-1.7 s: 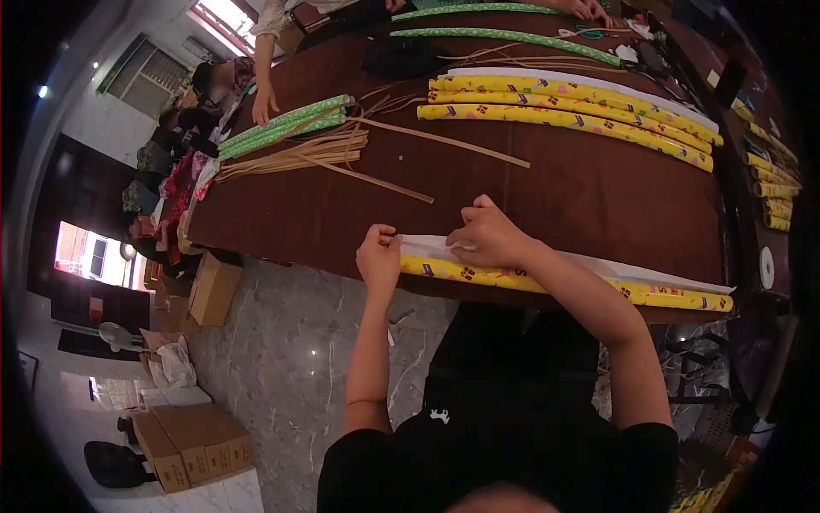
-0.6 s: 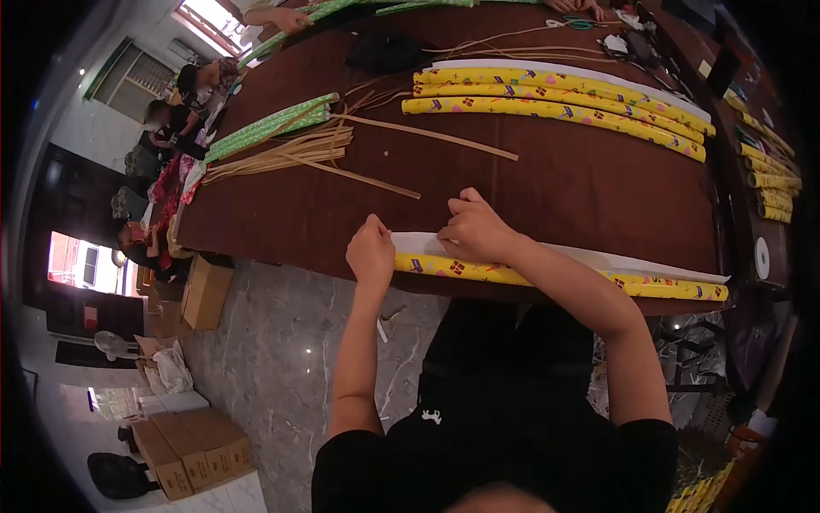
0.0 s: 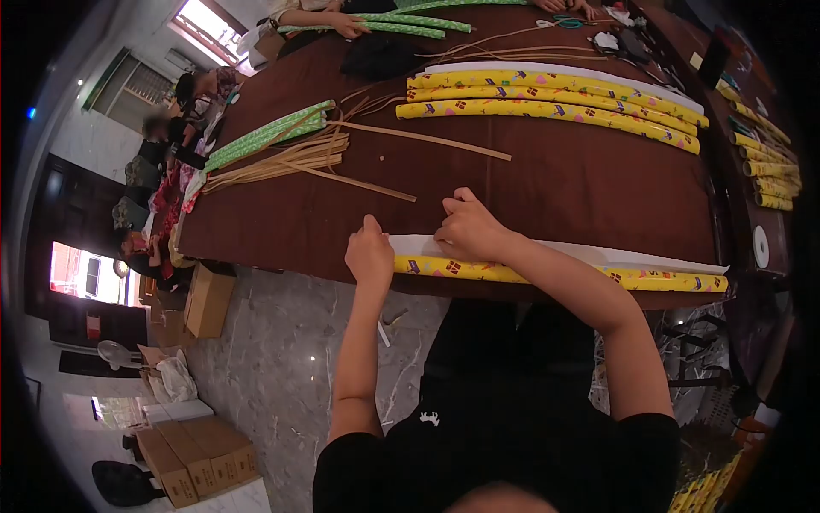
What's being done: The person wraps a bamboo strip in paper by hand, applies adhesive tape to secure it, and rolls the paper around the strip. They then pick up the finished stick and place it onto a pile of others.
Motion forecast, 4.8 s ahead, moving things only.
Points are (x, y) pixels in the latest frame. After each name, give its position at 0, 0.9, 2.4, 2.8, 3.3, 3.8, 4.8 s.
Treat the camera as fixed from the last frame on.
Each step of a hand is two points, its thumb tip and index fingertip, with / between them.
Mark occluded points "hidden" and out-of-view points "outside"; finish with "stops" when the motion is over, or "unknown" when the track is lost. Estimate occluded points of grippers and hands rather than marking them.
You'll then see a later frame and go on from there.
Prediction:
yellow patterned paper roll: (564, 272) (556, 269) (535, 269) (550, 271) (557, 272) (555, 272) (536, 269)
left hand: (383, 235)/(377, 233) (429, 248)/(424, 240) (446, 258)/(441, 246) (447, 259)/(441, 247) (447, 259)/(441, 245) (510, 264)/(500, 246) (501, 284)/(501, 259)
right hand: (443, 242)/(449, 243) (439, 249)/(444, 243) (535, 250)/(547, 232) (557, 246)/(571, 233) (556, 243)/(569, 229) (554, 244)/(566, 230) (541, 240)/(554, 230)

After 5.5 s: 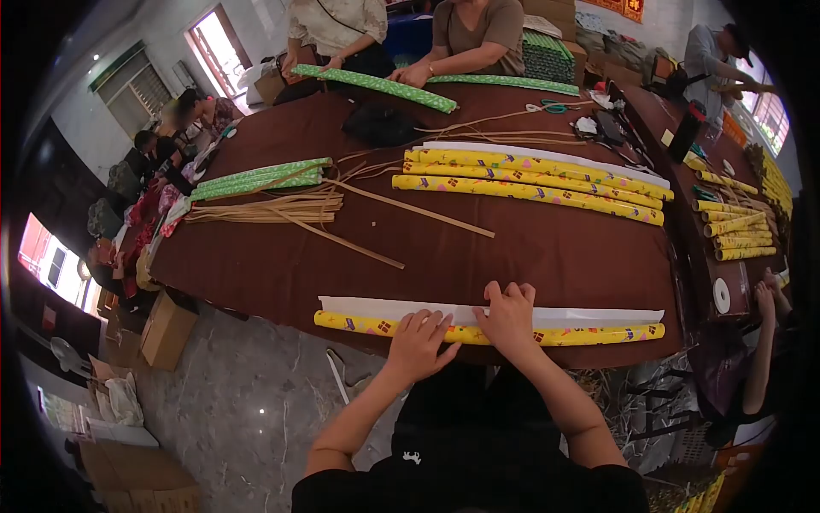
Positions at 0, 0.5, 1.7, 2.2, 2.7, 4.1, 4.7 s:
yellow patterned paper roll: (487, 332) (485, 331) (513, 330) stops
left hand: (451, 338)/(450, 318) (477, 325)/(477, 311) (477, 327)/(472, 310) (476, 327)/(472, 310) (485, 329)/(477, 310) (565, 337)/(556, 320) (565, 337)/(556, 321)
right hand: (478, 308)/(489, 298) (481, 308)/(491, 298) (570, 315)/(584, 301) (567, 311)/(582, 298) (564, 309)/(577, 297) (618, 315)/(632, 305) (615, 311)/(629, 300)

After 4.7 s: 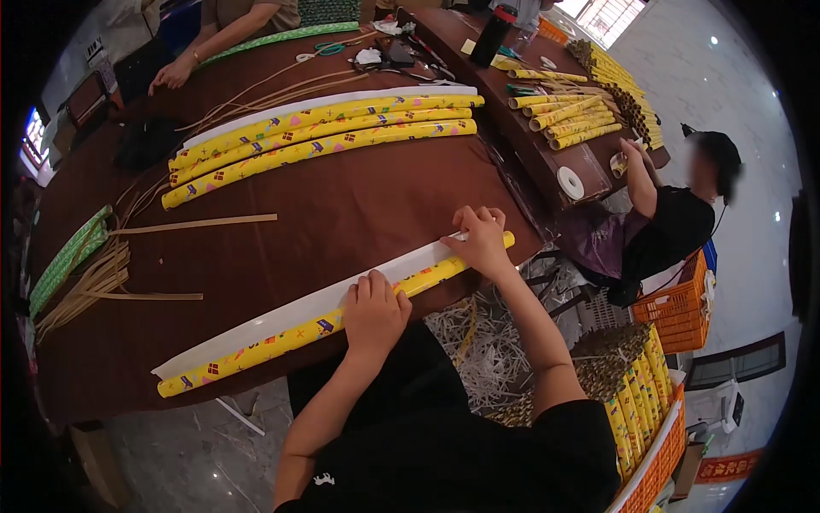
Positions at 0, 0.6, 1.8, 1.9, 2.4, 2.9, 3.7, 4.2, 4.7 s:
yellow patterned paper roll: (346, 314) (342, 318) (365, 305) (364, 305) (366, 305) (343, 312) (360, 312) (360, 311) (362, 304)
left hand: (400, 294)/(381, 282) (405, 290)/(388, 279) (444, 274)/(431, 260) (444, 275)/(431, 261) (445, 270)/(432, 256) (477, 236)/(468, 224) (489, 228)/(484, 227) stops
right hand: (447, 241)/(459, 225) (432, 248)/(444, 234) (482, 229)/(498, 212) (481, 229)/(497, 212) (480, 229)/(495, 213) (486, 229)/(497, 217) (498, 233)/(500, 222) (494, 233)/(497, 228) (493, 237)/(495, 233)

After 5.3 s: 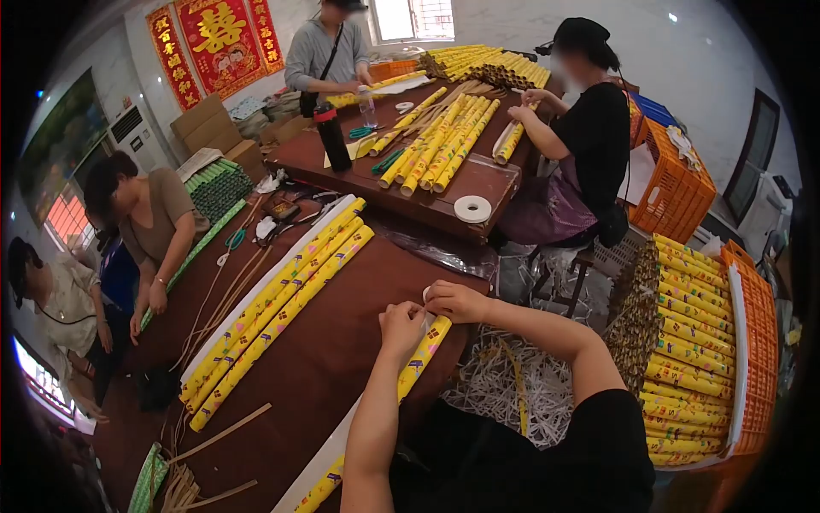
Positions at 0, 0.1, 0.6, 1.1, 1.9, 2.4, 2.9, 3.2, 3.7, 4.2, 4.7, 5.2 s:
yellow patterned paper roll: (365, 430) (363, 430) (360, 443) (361, 445) (360, 440) (356, 441) (358, 427) (364, 413) stops
small white tape roll: (429, 295) (429, 294) (429, 295) (434, 290) (382, 290) stops
left hand: (423, 310)/(420, 313) (422, 311)/(419, 312) (421, 314)/(419, 312) (420, 314)/(419, 314) (421, 313)/(421, 312) (405, 296)/(404, 293) (396, 423)/(381, 415) (327, 474)/(312, 469) (289, 498)/(288, 495) (289, 501)/(288, 503) (284, 503)/(280, 502) (284, 509)/(284, 508)
right hand: (434, 314)/(429, 310) (435, 315)/(428, 311) (432, 310)/(414, 298) (436, 302)/(416, 285) (382, 296)/(379, 282) (413, 393)/(395, 379) (417, 372)/(401, 359) (431, 342)/(417, 328) (431, 340)/(415, 327) (330, 470)/(321, 466) outside outside

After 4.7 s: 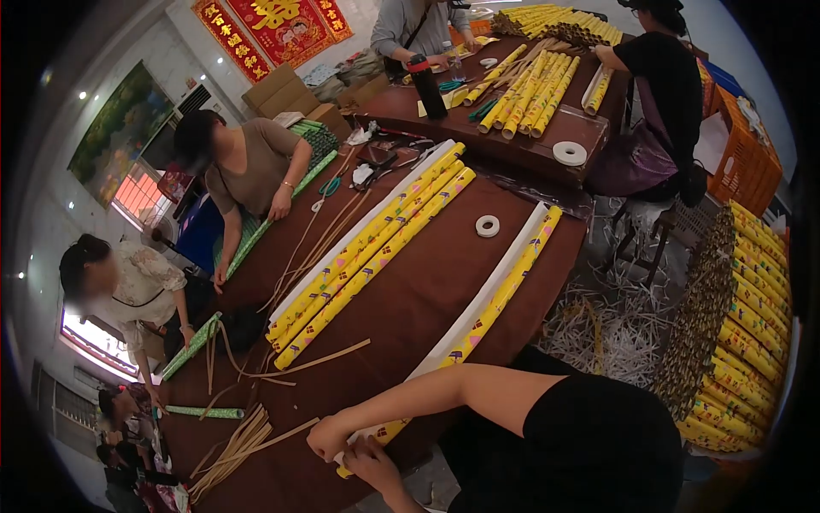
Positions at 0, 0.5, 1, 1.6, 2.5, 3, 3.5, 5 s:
yellow patterned paper roll: (461, 346) (460, 354) (446, 372) (441, 376) (444, 371) (452, 356) (463, 348) (465, 350)
white tape backing strip: hidden hidden hidden hidden (327, 451) (339, 379) (603, 122) hidden
left hand: (365, 441)/(359, 440) (363, 447)/(362, 447) (333, 463)/(320, 456) (334, 463)/(316, 455) (334, 467)/(314, 464) (415, 416)/(400, 404) (416, 420)/(403, 405) (412, 425)/(400, 409)
right hand: (332, 457)/(337, 453) (336, 463)/(329, 460) (331, 462)/(321, 457) (335, 461)/(333, 454) (325, 443)/(327, 439) (290, 362)/(299, 367) unknown

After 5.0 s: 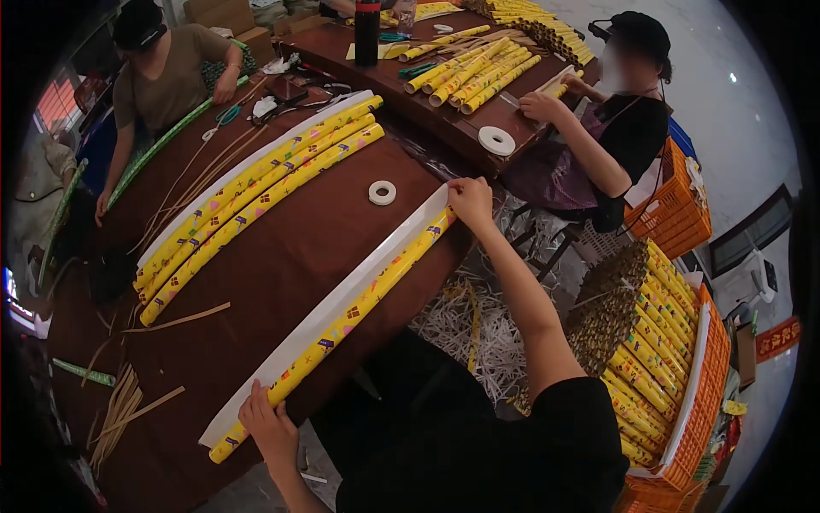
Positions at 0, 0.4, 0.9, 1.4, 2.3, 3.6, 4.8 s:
yellow patterned paper roll: (336, 330) (329, 335) (315, 350) (288, 374) (293, 372) (298, 370) (302, 366)
left hand: (278, 407)/(265, 389) (279, 407)/(265, 389) (280, 405)/(263, 387) (283, 403)/(262, 388) (284, 404)/(261, 388) (252, 428)/(233, 420) (201, 444)/(201, 439)
right hand: (451, 189)/(451, 183) (453, 194)/(455, 187) (442, 178)/(429, 164) (232, 388)/(224, 377) (235, 395)/(229, 394) (235, 393)/(235, 393) (239, 393)/(236, 394)

